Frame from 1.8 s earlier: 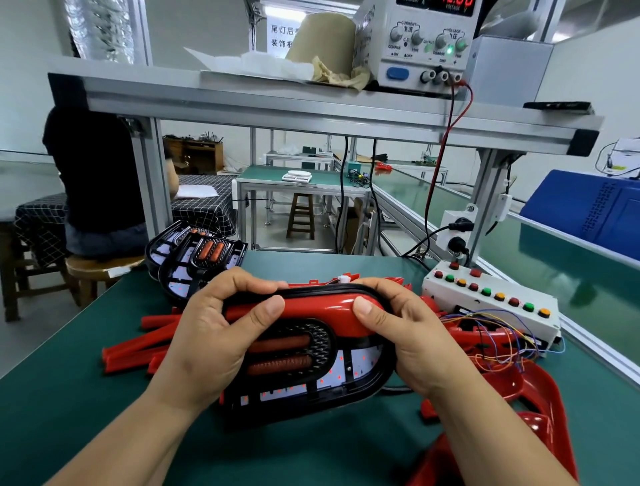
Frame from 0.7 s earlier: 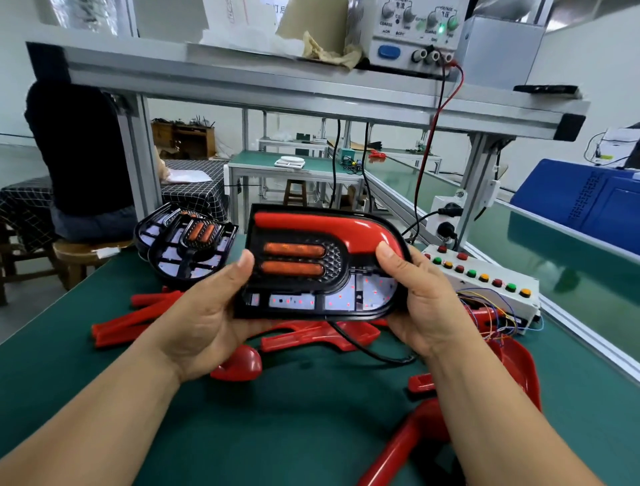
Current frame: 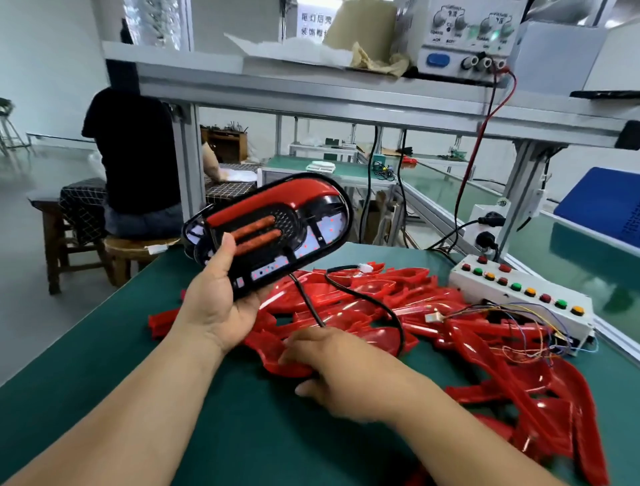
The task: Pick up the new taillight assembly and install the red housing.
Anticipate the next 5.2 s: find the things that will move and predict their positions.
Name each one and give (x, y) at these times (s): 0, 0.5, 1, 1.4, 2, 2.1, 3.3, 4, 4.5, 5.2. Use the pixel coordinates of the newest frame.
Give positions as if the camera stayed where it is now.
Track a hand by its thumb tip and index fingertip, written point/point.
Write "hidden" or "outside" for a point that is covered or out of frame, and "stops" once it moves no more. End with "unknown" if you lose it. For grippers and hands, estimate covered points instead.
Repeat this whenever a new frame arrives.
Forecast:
black taillight assembly with cord: (275, 233) (279, 240) (333, 267) (333, 269) (339, 273) (334, 269) (347, 271) (347, 272) (349, 275) (358, 261)
curved red housing cover: (280, 356) (353, 320) (359, 292) (353, 299) (357, 298) (355, 292) (366, 300) (365, 301) (365, 303) (363, 293)
left hand: (230, 230)/(269, 226) (235, 233)/(247, 225) (289, 255)/(301, 244) (294, 258)/(302, 237) (330, 293)/(315, 258) (321, 290)/(310, 256) (333, 309)/(321, 250) (329, 306)/(325, 264) (326, 306)/(326, 269) (304, 277)/(323, 267)
right hand: (293, 377)/(273, 344) (379, 279)/(373, 279) (413, 254)/(405, 260) (390, 270)/(391, 276) (398, 261)/(404, 246) (384, 271)/(390, 249) (393, 283)/(381, 262) (391, 282)/(391, 260) (390, 283)/(381, 264) (398, 284)/(386, 262)

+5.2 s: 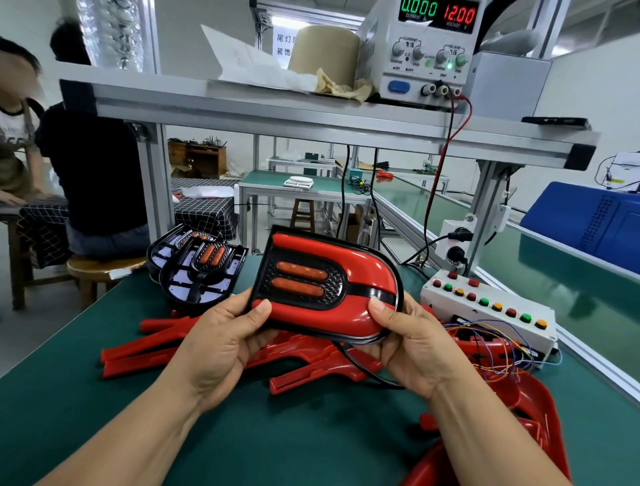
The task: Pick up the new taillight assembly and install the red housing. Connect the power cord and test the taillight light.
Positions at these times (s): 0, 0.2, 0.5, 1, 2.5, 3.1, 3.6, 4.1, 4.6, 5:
black taillight assembly with cord: (325, 285) (325, 285) (327, 284) (324, 289) (310, 370) (325, 386) stops
curved red housing cover: (330, 319) (330, 319) (331, 317) (329, 322) (316, 404) (331, 411) stops
white test connector with colored wires: hidden hidden hidden hidden hidden (420, 351) (406, 340) (398, 333) (411, 278) (397, 286)
left hand: (268, 304)/(289, 292) (264, 304)/(284, 294) (264, 301)/(279, 287) (290, 315)/(295, 292) (293, 402)/(289, 361) (221, 247)/(245, 265) (177, 146)/(198, 174) (370, 215)/(377, 206) (373, 266)/(361, 298) (382, 272)/(367, 302)
right hand: (364, 309)/(354, 285) (360, 309)/(349, 283) (358, 316)/(358, 278) (351, 318)/(355, 279) (434, 274)/(428, 277) (396, 280)/(395, 279) (369, 330)/(358, 315) (424, 329)/(418, 329) (430, 287)/(432, 292) (421, 292)/(425, 296)

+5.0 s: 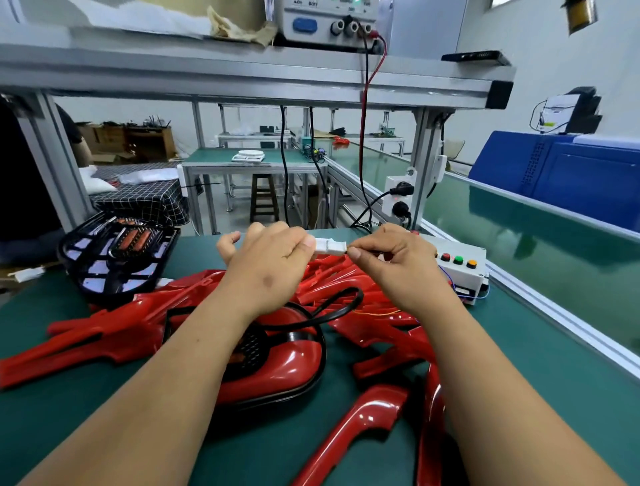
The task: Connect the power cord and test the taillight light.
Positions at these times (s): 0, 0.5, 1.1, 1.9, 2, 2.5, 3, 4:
black taillight assembly with cord: (260, 355) (260, 355) (260, 355) (228, 343) stops
curved red housing cover: (273, 377) (273, 377) (273, 377) (257, 367) stops
white test connector with colored wires: (337, 246) (332, 255) (349, 262) stops
left hand: (303, 231)/(293, 264) (312, 238)/(298, 269) (206, 276)/(212, 250) (171, 295)/(187, 301) (171, 294)/(187, 299) (170, 292)/(188, 295) stops
right hand: (346, 247)/(343, 249) (336, 254)/(334, 260) (396, 260)/(394, 264) (370, 268)/(367, 251) (370, 269)/(372, 246) (372, 271)/(368, 243) (375, 266)/(374, 250) (373, 258)/(379, 242)

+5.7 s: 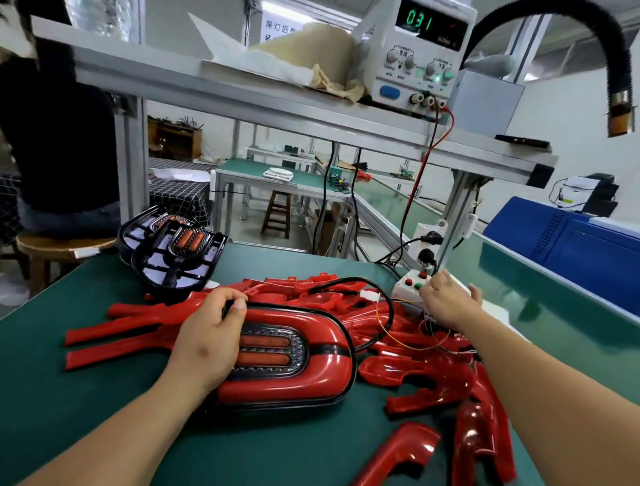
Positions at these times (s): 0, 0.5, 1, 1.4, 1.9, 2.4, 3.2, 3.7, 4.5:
right hand: (423, 289)/(425, 297) (428, 293)/(427, 291) (421, 296)/(427, 292) (409, 297)/(407, 283) (413, 303)/(409, 290) (412, 306)/(405, 280) (405, 301)/(404, 285) (392, 252)/(393, 264) (372, 268)/(369, 291)

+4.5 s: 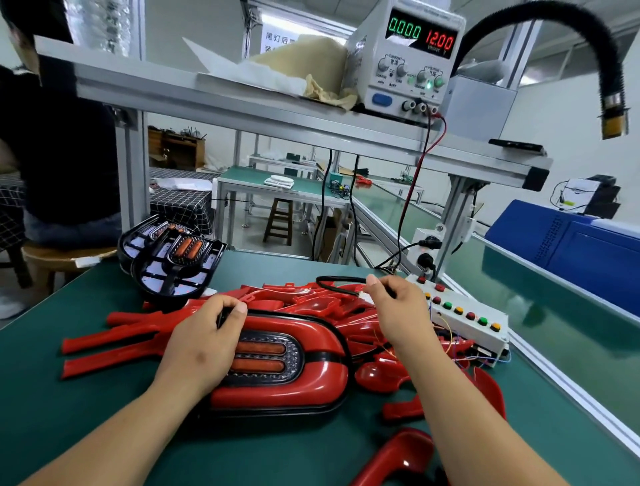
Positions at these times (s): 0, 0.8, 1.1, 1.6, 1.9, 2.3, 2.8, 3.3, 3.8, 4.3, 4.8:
black taillight assembly with cord: (277, 361) (301, 365) (301, 365) (301, 365) (301, 365) (301, 365) (301, 365) (301, 365) (289, 362) (280, 364) (280, 362)
curved red housing cover: (291, 393) (307, 394) (307, 394) (307, 394) (307, 394) (307, 394) (307, 394) (307, 394) (289, 393) (289, 394) (280, 393)
white test connector with colored wires: (367, 298) (364, 299) (363, 290) (388, 285) (402, 282) (377, 290) (360, 293) (377, 294) hidden hidden hidden
left hand: (238, 298)/(246, 308) (267, 261)/(280, 260) (312, 259)/(314, 273) (355, 249)/(356, 255) (360, 245)/(364, 250) (376, 265)/(382, 249) (381, 285)/(347, 290) (377, 262)/(344, 268) (207, 255)/(225, 258) (196, 355)/(198, 357) (207, 339)/(227, 324)
right hand: (368, 273)/(366, 296) (378, 280)/(370, 291) (368, 283)/(366, 296) (407, 274)/(404, 245) (402, 272)/(401, 276) (376, 288)/(375, 286) (369, 298)/(362, 291) (365, 294)/(366, 274) (336, 328)/(338, 325) (315, 355)/(319, 314) (305, 354)/(313, 327)

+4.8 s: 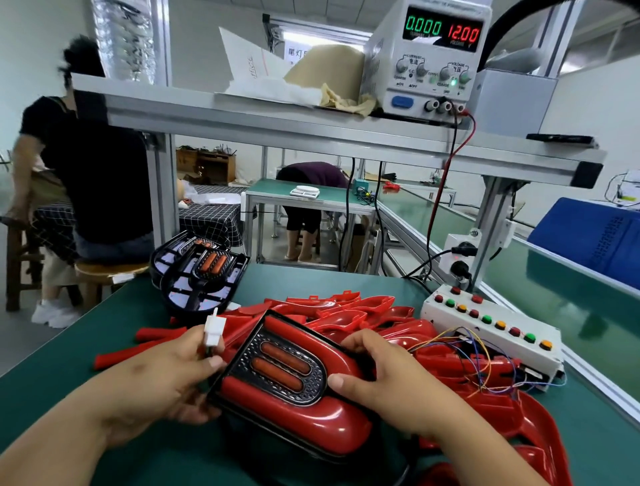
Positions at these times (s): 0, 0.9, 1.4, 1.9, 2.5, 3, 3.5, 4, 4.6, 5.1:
black taillight assembly with cord: (298, 386) (346, 319) (389, 291) (367, 315) (376, 298) (360, 312) (382, 278) outside outside outside
curved red housing cover: (300, 419) (333, 336) (378, 316) (343, 333) (351, 316) (330, 327) (351, 286) outside outside outside
left hand: (226, 358)/(246, 343) (255, 230)/(270, 225) (306, 285)/(310, 290) (321, 341)/(345, 339) (286, 288)/(314, 293) (318, 302)/(321, 297) (329, 284)/(349, 285) (584, 273)/(552, 275) outside outside/(626, 294)
right hand: (325, 376)/(335, 347) (358, 339)/(344, 322) (387, 320)/(354, 292) (364, 342)/(351, 312) (367, 325)/(364, 292) (399, 284)/(357, 295) (421, 272)/(413, 249) outside outside outside

